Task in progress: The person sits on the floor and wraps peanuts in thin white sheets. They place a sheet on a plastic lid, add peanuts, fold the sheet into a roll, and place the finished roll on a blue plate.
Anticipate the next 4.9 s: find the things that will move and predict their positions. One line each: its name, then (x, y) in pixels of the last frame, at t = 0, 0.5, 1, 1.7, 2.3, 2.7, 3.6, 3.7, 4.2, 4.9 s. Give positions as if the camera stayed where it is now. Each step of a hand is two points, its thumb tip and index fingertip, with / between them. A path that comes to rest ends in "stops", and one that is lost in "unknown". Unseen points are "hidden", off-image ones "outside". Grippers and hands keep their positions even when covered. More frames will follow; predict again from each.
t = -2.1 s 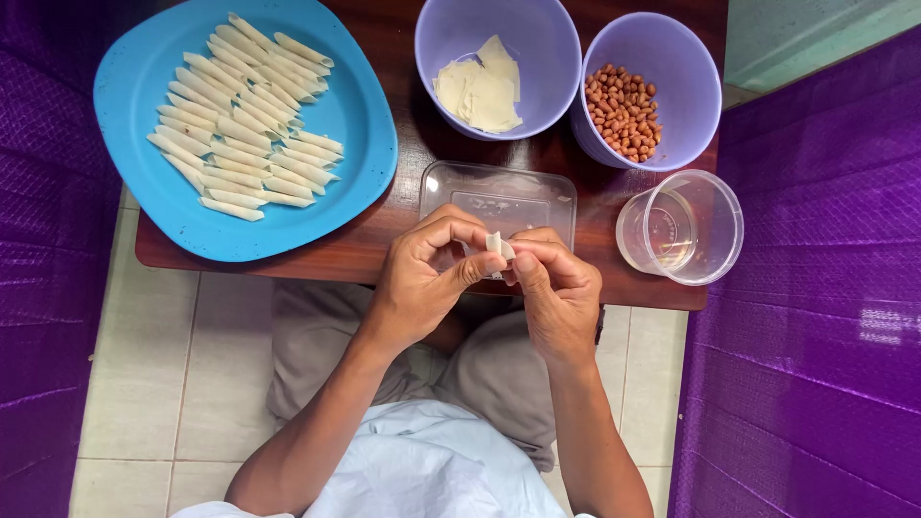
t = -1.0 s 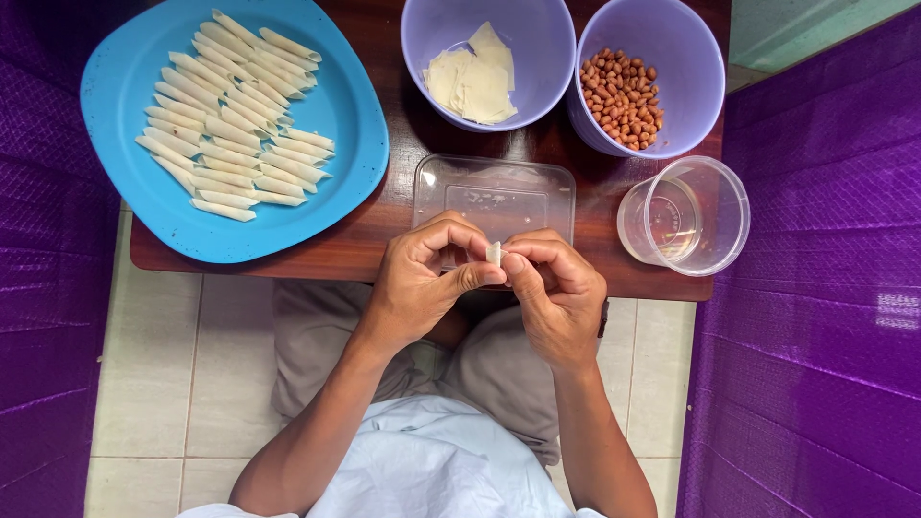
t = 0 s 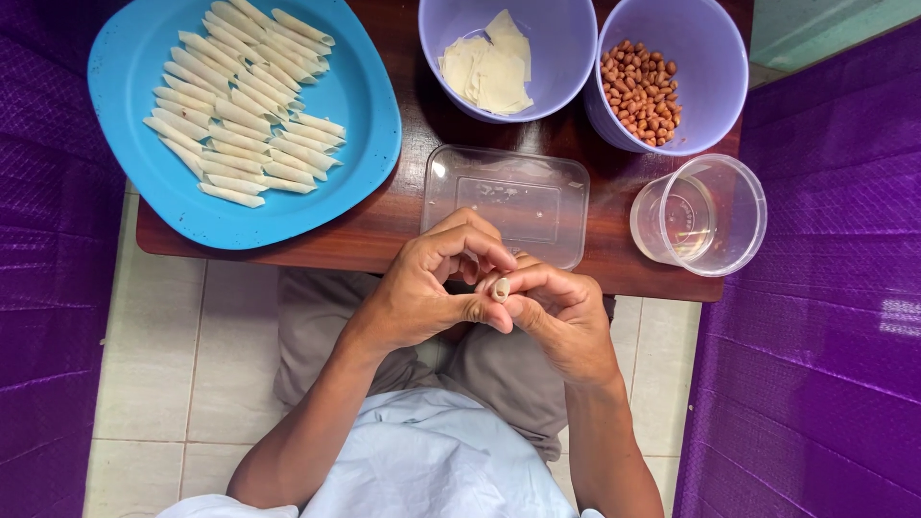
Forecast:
white rolled wrapper: (499, 289) (524, 311) (541, 292) (525, 281) (420, 317) (345, 198) (311, 118) (302, 115) (300, 116) (328, 117)
left hand: (519, 325)/(514, 270) (539, 300)/(536, 289) (521, 239)/(514, 245) (497, 288)/(491, 292) (431, 307)/(435, 291) (218, 205)/(257, 208) (265, 98)/(275, 89) (265, 97)/(276, 89) (258, 96)/(268, 88) (289, 99)/(299, 85)
right hand: (500, 304)/(494, 296) (520, 305)/(515, 306) (545, 297)/(532, 298) (527, 285)/(514, 285) (430, 306)/(428, 311) (352, 207)/(348, 206) (342, 99)/(360, 130) (327, 96)/(345, 130) (326, 101)/(343, 127) (461, 71)/(457, 65)

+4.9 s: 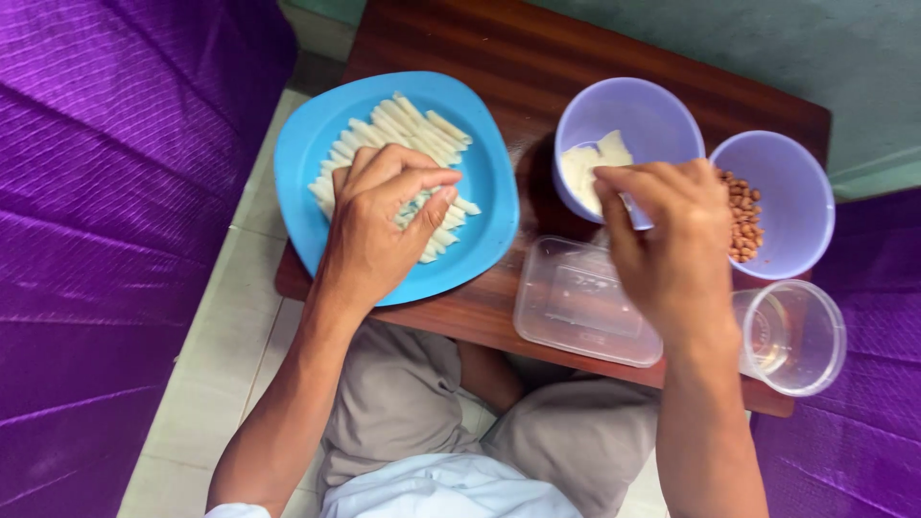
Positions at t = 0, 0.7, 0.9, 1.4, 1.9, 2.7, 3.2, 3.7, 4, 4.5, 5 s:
thin white wrapper sheet: hidden hidden (611, 150) (660, 173) (658, 302) (676, 300) (629, 301) (619, 302) (623, 307) (614, 305) (612, 302)
left hand: (456, 193)/(465, 182) (567, 199)/(614, 170) (570, 197)/(617, 170) (590, 196)/(620, 167) (641, 309)/(635, 283) (652, 297)/(662, 262) (603, 331)/(614, 302) (603, 350)/(609, 308) (607, 361)/(617, 301) (587, 340)/(595, 304) (586, 356)/(594, 315)
right hand: (596, 187)/(593, 181) (616, 179)/(602, 158) (623, 168)/(610, 151) (665, 169)/(652, 137) (656, 297)/(670, 263) (660, 302)/(675, 280) (643, 321)/(641, 312) (655, 320)/(650, 313) stops

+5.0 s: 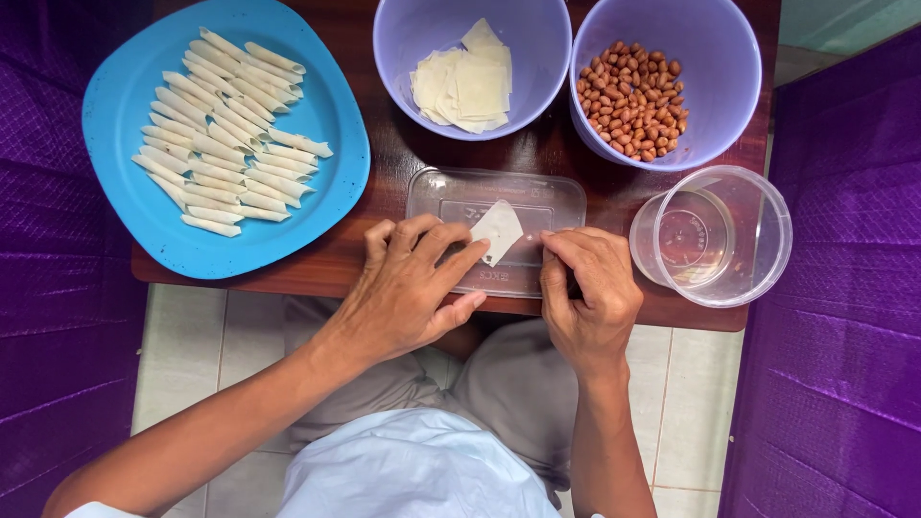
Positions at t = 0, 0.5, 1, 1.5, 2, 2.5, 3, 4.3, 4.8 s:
left hand: (481, 298)/(487, 250) (512, 283)/(534, 230) (563, 386)/(556, 312) (522, 372)/(491, 386) (395, 317)/(479, 190) (462, 272)/(512, 255) (515, 262)/(527, 249) (609, 129)/(621, 121) (585, 117)/(612, 106)
right hand: (553, 242)/(543, 240) (594, 174)/(588, 155) (614, 140)/(603, 115) (503, 240)/(481, 227) (543, 278)/(557, 219) (541, 254)/(534, 225) (568, 265)/(546, 252) (629, 144)/(621, 124) (689, 83)/(670, 71)

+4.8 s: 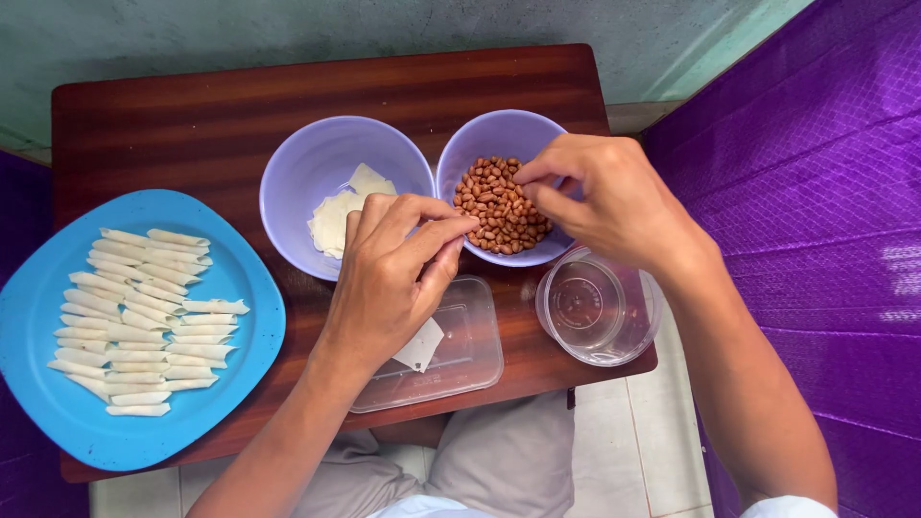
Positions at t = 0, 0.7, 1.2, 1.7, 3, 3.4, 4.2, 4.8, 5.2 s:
left hand: (457, 240)/(475, 227) (435, 342)/(442, 331) (436, 275)/(447, 259) (430, 288)/(441, 271) (412, 365)/(410, 364) (414, 367)/(414, 356) (420, 363)/(418, 344) (417, 361)/(419, 350) (417, 359)/(415, 357)
right hand: (534, 189)/(518, 183) (541, 273)/(524, 268) (528, 190)/(539, 202) (537, 181)/(543, 195) (429, 367)/(422, 361) (428, 359)/(430, 358) (435, 361)/(424, 358) (430, 351)/(432, 352) (429, 349)/(429, 349)

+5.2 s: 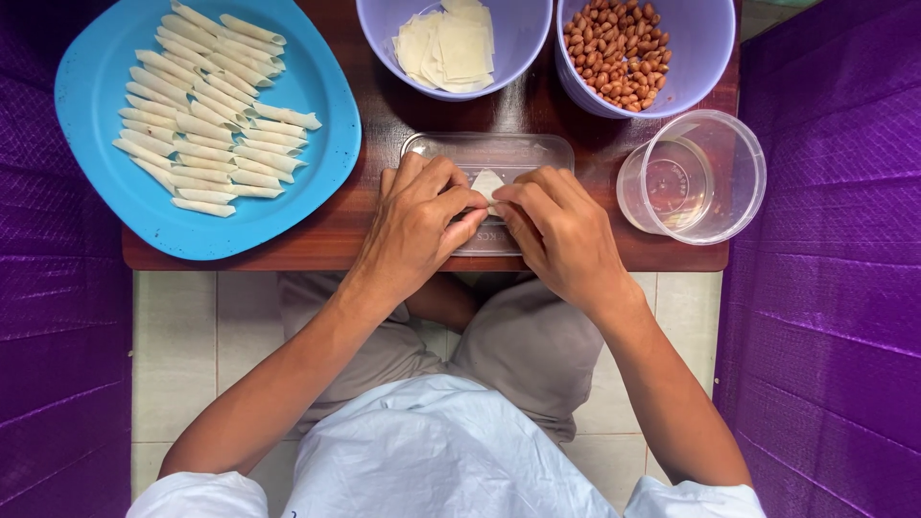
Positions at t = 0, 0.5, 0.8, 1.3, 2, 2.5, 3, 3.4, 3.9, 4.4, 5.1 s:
thin white wrapper sheet: (488, 191) (483, 192) (486, 186) (482, 186) (483, 178) (478, 182) (463, 180) (491, 208) (468, 223) (461, 218) (461, 223)
left hand: (483, 214)/(481, 211) (479, 214)/(482, 189) (479, 209)/(480, 202) (482, 205)/(479, 192) (482, 194)/(478, 192) (476, 190)/(472, 187) (450, 184)/(454, 168) (474, 216)/(480, 186) (468, 225)/(476, 205) (470, 220)/(465, 210) (466, 225)/(469, 215)
right hand: (500, 201)/(500, 201) (496, 209)/(498, 209) (493, 206)/(497, 204) (496, 205)/(498, 203) (496, 187)/(496, 189) (496, 190)/(493, 186) (488, 176)/(489, 178) (498, 210)/(487, 221) (485, 216)/(480, 233) (487, 214)/(478, 209) (481, 219)/(479, 211)

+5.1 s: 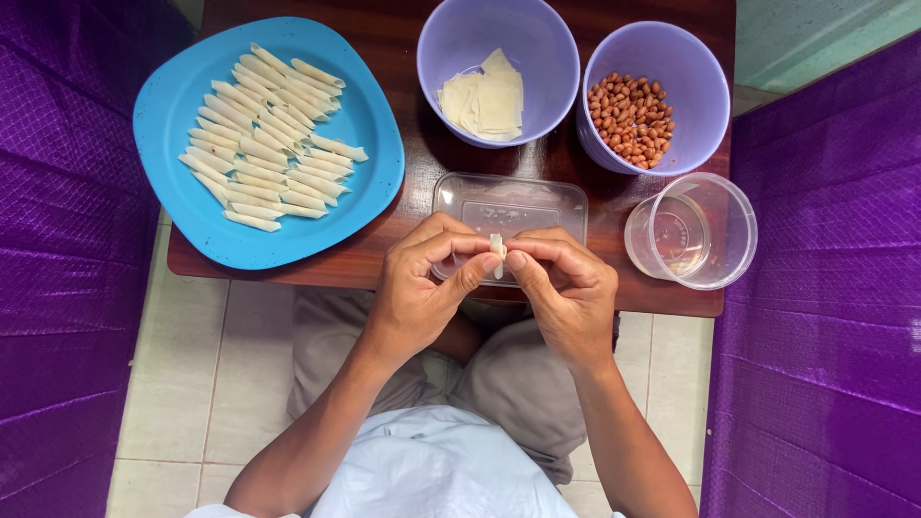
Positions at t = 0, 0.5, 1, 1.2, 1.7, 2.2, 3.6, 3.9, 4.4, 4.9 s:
thin white wrapper sheet: (498, 255) (501, 256) (489, 255) (470, 269) (447, 285) (459, 268) (670, 291) (636, 292) (684, 294) (670, 291)
left hand: (499, 258)/(501, 249) (502, 260)/(499, 250) (494, 266)/(482, 255) (483, 283)/(466, 259) (425, 267)/(433, 255) (447, 276)/(454, 275) (673, 301)/(707, 298) (640, 286)/(694, 290) (660, 270)/(691, 247) (672, 308)/(723, 296)
right hand: (509, 254)/(507, 247) (510, 257)/(510, 251) (501, 272)/(491, 260) (482, 289)/(466, 270) (447, 290)/(442, 291) (459, 278)/(449, 278) (675, 302)/(664, 293) (646, 303)/(633, 294) (689, 302)/(677, 300) (679, 301)/(665, 289)

